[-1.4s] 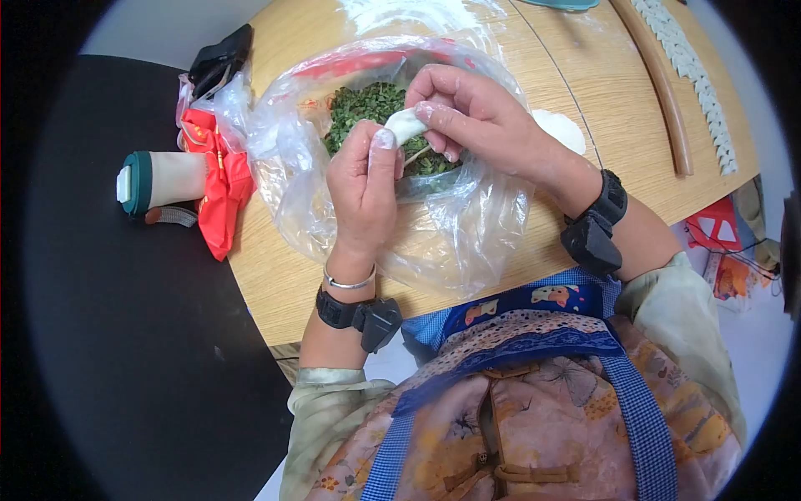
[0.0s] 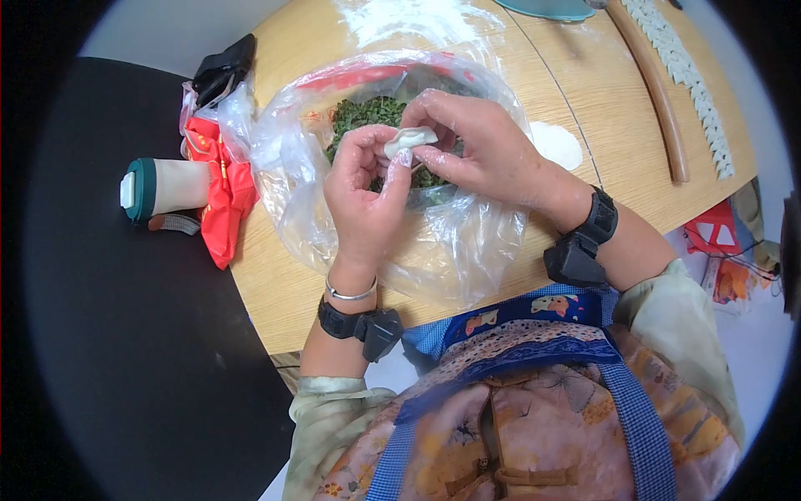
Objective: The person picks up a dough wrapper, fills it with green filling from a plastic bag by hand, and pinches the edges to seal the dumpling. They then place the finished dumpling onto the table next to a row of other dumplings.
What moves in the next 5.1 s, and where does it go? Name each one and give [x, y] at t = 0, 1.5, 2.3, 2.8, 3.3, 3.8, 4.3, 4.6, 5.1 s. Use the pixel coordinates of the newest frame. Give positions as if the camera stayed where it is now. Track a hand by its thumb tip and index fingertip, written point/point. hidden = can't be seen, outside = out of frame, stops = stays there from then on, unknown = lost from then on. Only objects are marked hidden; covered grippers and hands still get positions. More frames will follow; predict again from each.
folded white dumpling: [411, 140] [683, 91] stops
left hand: [402, 154]/[390, 131] [403, 161]/[396, 135] [407, 155]/[400, 135] [405, 162]/[396, 137] [408, 168]/[408, 150] [423, 177]/[425, 159] [436, 188]/[442, 173] [443, 192]/[450, 178] [435, 192]/[440, 173]
right hand: [420, 158]/[416, 127] [693, 94]/[695, 87] [699, 89]/[696, 87] [714, 92]/[714, 84] [581, 157]/[580, 125] [574, 169]/[579, 147] [565, 175]/[574, 155] [573, 170]/[580, 160] [577, 168]/[586, 154]

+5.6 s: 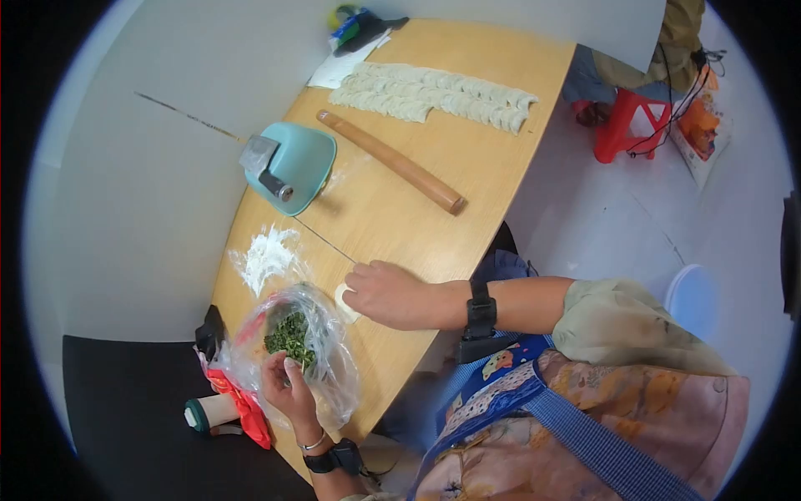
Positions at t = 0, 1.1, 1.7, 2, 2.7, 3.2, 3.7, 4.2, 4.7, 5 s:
round dough wrapper: [344, 298] hidden [307, 314] [295, 321] [252, 351] [257, 334] [274, 336] [270, 339] [273, 340] [287, 336]
left hand: [286, 361]/[284, 353] [310, 327]/[306, 326] [293, 328]/[290, 329] [281, 334]/[279, 329] [257, 358]/[252, 344] [246, 338]/[251, 330] [262, 343]/[263, 335] [260, 344]/[259, 336] [258, 346]/[261, 337] [267, 343]/[274, 332]
right hand: [364, 307]/[361, 297] [297, 316]/[300, 317] [288, 315]/[288, 315] [300, 330]/[294, 322] [264, 269]/[268, 269] [272, 333]/[270, 331] [302, 328]/[288, 327] [295, 335]/[290, 335] [284, 335]/[280, 331] [278, 333]/[274, 327]

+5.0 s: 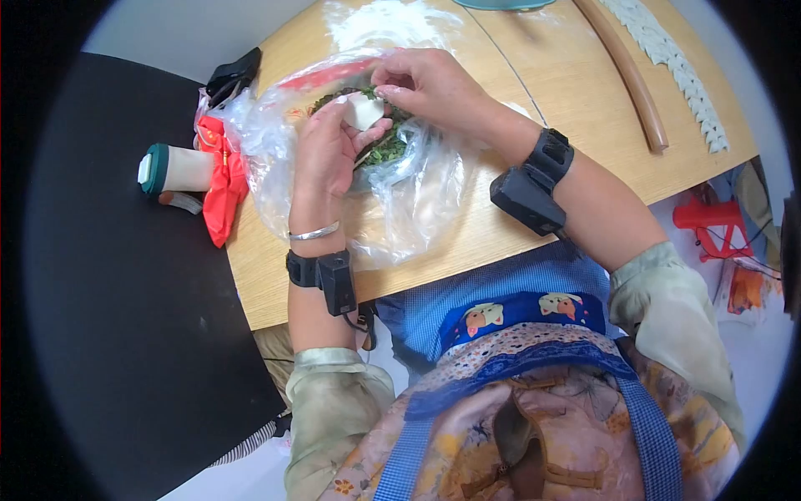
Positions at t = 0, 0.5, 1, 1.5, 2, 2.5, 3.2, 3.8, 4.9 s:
round dough wrapper: [364, 111] [376, 116] [370, 112] [363, 110] [367, 112] [366, 108] [369, 109] [368, 100] [352, 94]
left hand: [343, 98]/[362, 92] [364, 100]/[379, 91] [359, 99]/[373, 87] [350, 101]/[366, 87] [356, 98]/[370, 88] [350, 96]/[372, 90] [361, 98]/[379, 88] [372, 97]/[379, 82] [350, 88]/[361, 82]

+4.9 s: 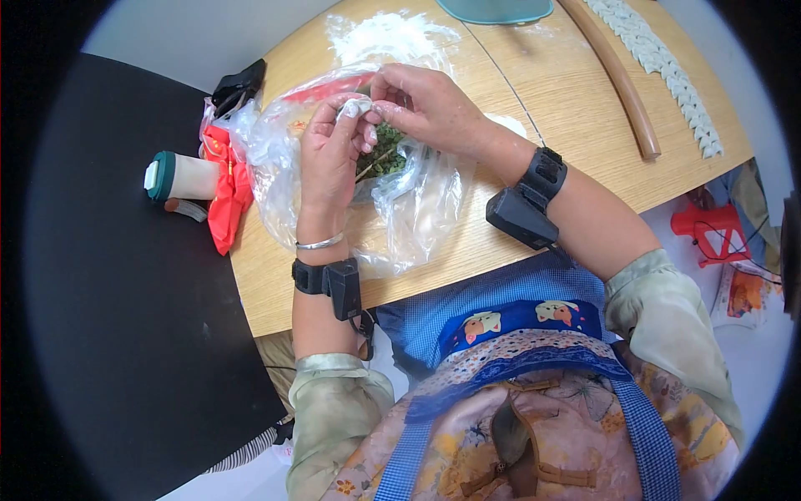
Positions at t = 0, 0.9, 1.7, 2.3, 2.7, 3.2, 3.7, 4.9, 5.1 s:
left hand: [353, 103]/[364, 98] [362, 106]/[367, 98] [367, 108]/[365, 97] [371, 109]/[369, 96] [371, 111]/[367, 98] [364, 113]/[363, 100] [363, 116]/[359, 103] [370, 120]/[358, 101] [363, 113]/[351, 100]

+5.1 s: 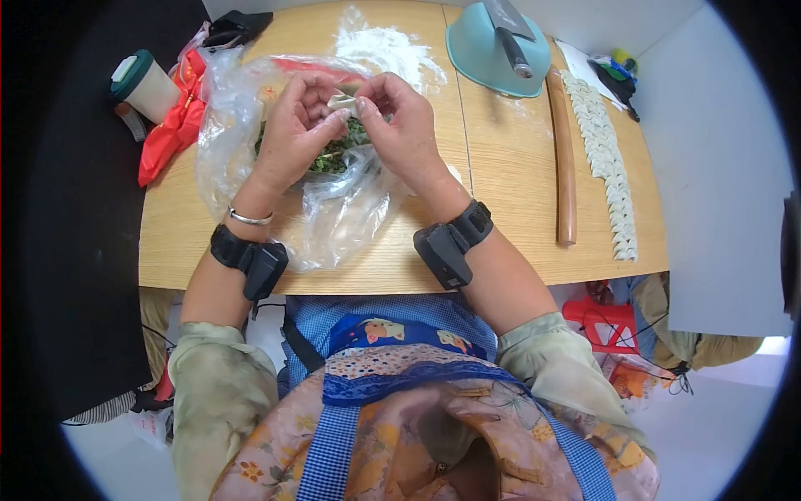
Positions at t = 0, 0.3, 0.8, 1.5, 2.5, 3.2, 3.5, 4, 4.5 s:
left hand: [342, 109]/[338, 93] [345, 117]/[346, 90] [342, 117]/[339, 94] [338, 109]/[335, 86] [341, 110]/[341, 90] [341, 111]/[344, 100] [342, 113]/[345, 100] stops

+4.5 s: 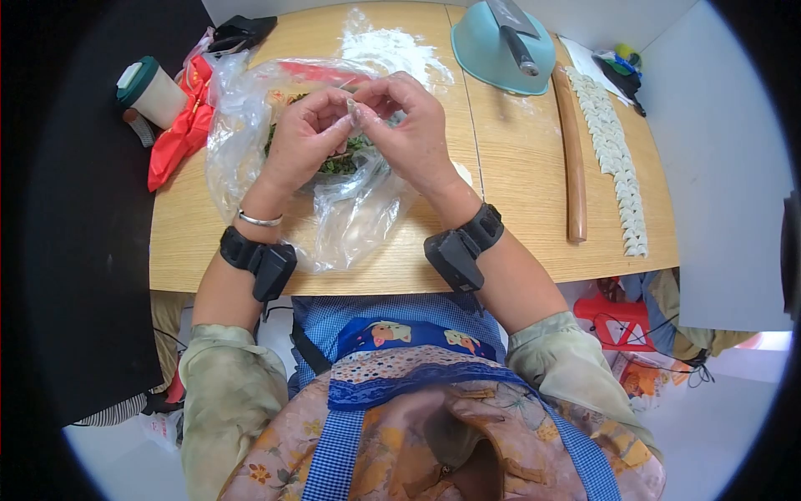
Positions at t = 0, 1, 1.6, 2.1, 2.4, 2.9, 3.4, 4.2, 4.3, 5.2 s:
left hand: [355, 114]/[358, 104] [359, 118]/[363, 110] [356, 126]/[358, 126] [355, 127]/[358, 127] [355, 124]/[359, 121] [355, 121]/[360, 117] [348, 110]/[358, 111] [346, 108]/[351, 102] [347, 111]/[353, 105] [342, 105]/[348, 98]
right hand: [361, 109]/[363, 98] [368, 99]/[369, 99] [360, 108]/[364, 125] [359, 110]/[365, 122] [362, 102]/[365, 121] stops

